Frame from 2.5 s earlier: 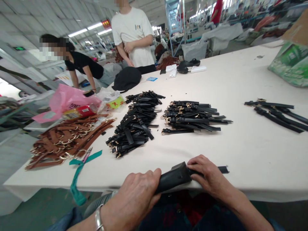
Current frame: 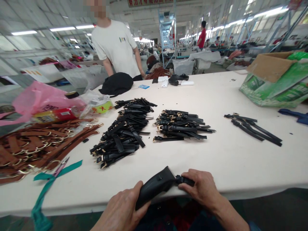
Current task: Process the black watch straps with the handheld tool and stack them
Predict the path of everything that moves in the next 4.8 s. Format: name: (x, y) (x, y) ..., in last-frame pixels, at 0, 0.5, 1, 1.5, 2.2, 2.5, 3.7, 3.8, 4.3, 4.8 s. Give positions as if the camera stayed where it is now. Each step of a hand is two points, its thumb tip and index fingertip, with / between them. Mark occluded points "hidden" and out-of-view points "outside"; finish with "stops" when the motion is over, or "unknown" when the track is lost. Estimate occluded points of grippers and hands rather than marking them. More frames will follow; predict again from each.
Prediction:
black handheld trimmer with hose: (153, 187) (144, 179) (136, 172) (134, 171) (136, 172) (142, 178) (156, 178) stops
black strap with gold buckle: (192, 182) (191, 182) (253, 132) hidden hidden hidden hidden hidden hidden hidden
black strap with gold buckle: hidden hidden hidden (169, 139) (190, 171) (190, 171) (194, 172) stops
right hand: (181, 185)/(183, 182) (182, 185)/(184, 181) (233, 131)/(237, 124) (166, 145)/(161, 140) (181, 174)/(177, 167) (180, 172)/(177, 168) (183, 172)/(179, 169) (182, 171)/(179, 171) (181, 170)/(182, 173) (178, 165)/(179, 168)

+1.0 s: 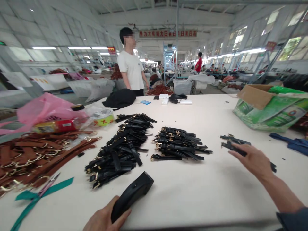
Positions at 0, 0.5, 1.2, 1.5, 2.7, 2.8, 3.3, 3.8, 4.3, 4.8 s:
black handheld trimmer with hose: (131, 194) (129, 194) (131, 195) (137, 203) (152, 203) (151, 203) (151, 203) (151, 202) (153, 199) (157, 194)
black strap with gold buckle: hidden (168, 158) (188, 197) (188, 196) (192, 198) stops
left hand: (127, 207)/(123, 200) (127, 206)/(123, 202) (129, 208)/(124, 203) (132, 219)/(126, 206) (147, 221)/(143, 207) (147, 221)/(143, 208) (146, 221)/(142, 206) (144, 216)/(143, 207) (145, 214)/(145, 204) (150, 207)/(147, 199)
right hand: (229, 154)/(232, 147) (164, 165)/(160, 159) (179, 200)/(175, 191) (177, 198)/(174, 192) (181, 197)/(176, 194) (180, 196)/(177, 196) (179, 195)/(180, 198) (176, 189)/(176, 192) (178, 187)/(178, 191) (177, 184)/(178, 190)

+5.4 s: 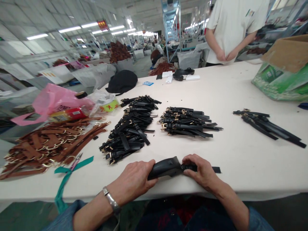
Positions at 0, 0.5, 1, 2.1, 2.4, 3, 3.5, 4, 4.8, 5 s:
black handheld trimmer with hose: (162, 167) (164, 166) (165, 169) (165, 168) (155, 162) (164, 167) (154, 171) (156, 180) (168, 178) (165, 180)
black strap with gold buckle: (198, 168) (199, 167) (199, 168) (198, 169) (197, 168) (198, 167) (198, 171) (198, 178) (202, 177) (201, 177)
left hand: (156, 179)/(153, 173) (157, 175)/(155, 170) (156, 177)/(155, 173) (158, 178)/(156, 173) (151, 173)/(148, 167) (157, 177)/(155, 171) (149, 181)/(147, 175) (149, 193)/(147, 185) (160, 191)/(159, 184) (155, 193)/(155, 187)
right hand: (188, 171)/(184, 164) (189, 172)/(183, 162) (190, 172)/(184, 163) (191, 173)/(185, 163) (191, 171)/(185, 163) (190, 169)/(185, 163) (189, 171)/(184, 167) (192, 182)/(185, 176) (198, 182)/(193, 167) (197, 182)/(192, 168)

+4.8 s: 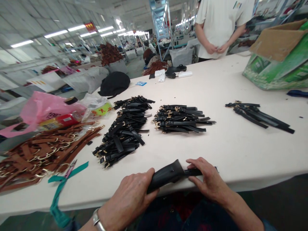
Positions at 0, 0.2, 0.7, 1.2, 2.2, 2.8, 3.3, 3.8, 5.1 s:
black handheld trimmer with hose: (162, 176) (159, 178) (159, 168) (169, 172) (162, 181) (166, 177) (155, 183) (157, 181) hidden
black strap with gold buckle: (196, 171) (196, 172) (194, 172) (197, 171) (197, 172) (197, 172) (195, 172) (196, 172) (249, 117)
left hand: (155, 190)/(153, 183) (150, 192)/(150, 186) (153, 182)/(151, 176) (161, 184)/(159, 178) (154, 194)/(154, 185) (158, 190)/(157, 183) (147, 196)/(145, 185) (151, 196)/(148, 185) unknown
right hand: (193, 177)/(187, 162) (193, 177)/(187, 164) (193, 177)/(188, 166) (194, 177)/(188, 166) (195, 177)/(188, 167) (195, 177)/(188, 166) (194, 177)/(188, 167) (191, 177)/(186, 173) (221, 116)/(221, 110)

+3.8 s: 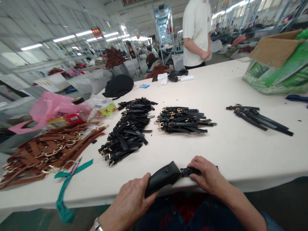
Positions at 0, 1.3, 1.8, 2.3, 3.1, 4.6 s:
black handheld trimmer with hose: (160, 178) hidden hidden (146, 182) (150, 183) (137, 169)
black strap with gold buckle: (197, 171) (249, 119) hidden hidden hidden hidden
black strap with gold buckle: hidden hidden (184, 135) (186, 163) (188, 172) (182, 175)
right hand: (193, 175)/(188, 172) (221, 118)/(222, 112) (179, 135)/(176, 132) (186, 162)/(179, 159) (177, 173)/(174, 169) (177, 180)/(172, 174)

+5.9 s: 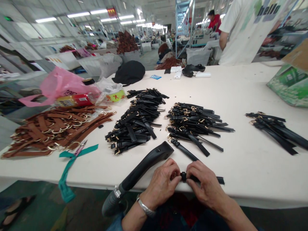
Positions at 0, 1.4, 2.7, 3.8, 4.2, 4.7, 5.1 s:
black handheld trimmer with hose: (146, 164) (146, 164) (148, 161) (167, 185) (163, 188) (162, 176) (165, 178)
left hand: (178, 178)/(179, 180) (178, 179)/(178, 182) (143, 174)/(140, 159) (150, 199)/(156, 190) (149, 202)/(154, 192) (155, 190)/(153, 182) (155, 188)/(157, 180)
right hand: (190, 181)/(189, 182) (187, 181)/(182, 178) (188, 179)/(184, 177) (189, 180)/(183, 175) (189, 179)/(184, 177) stops

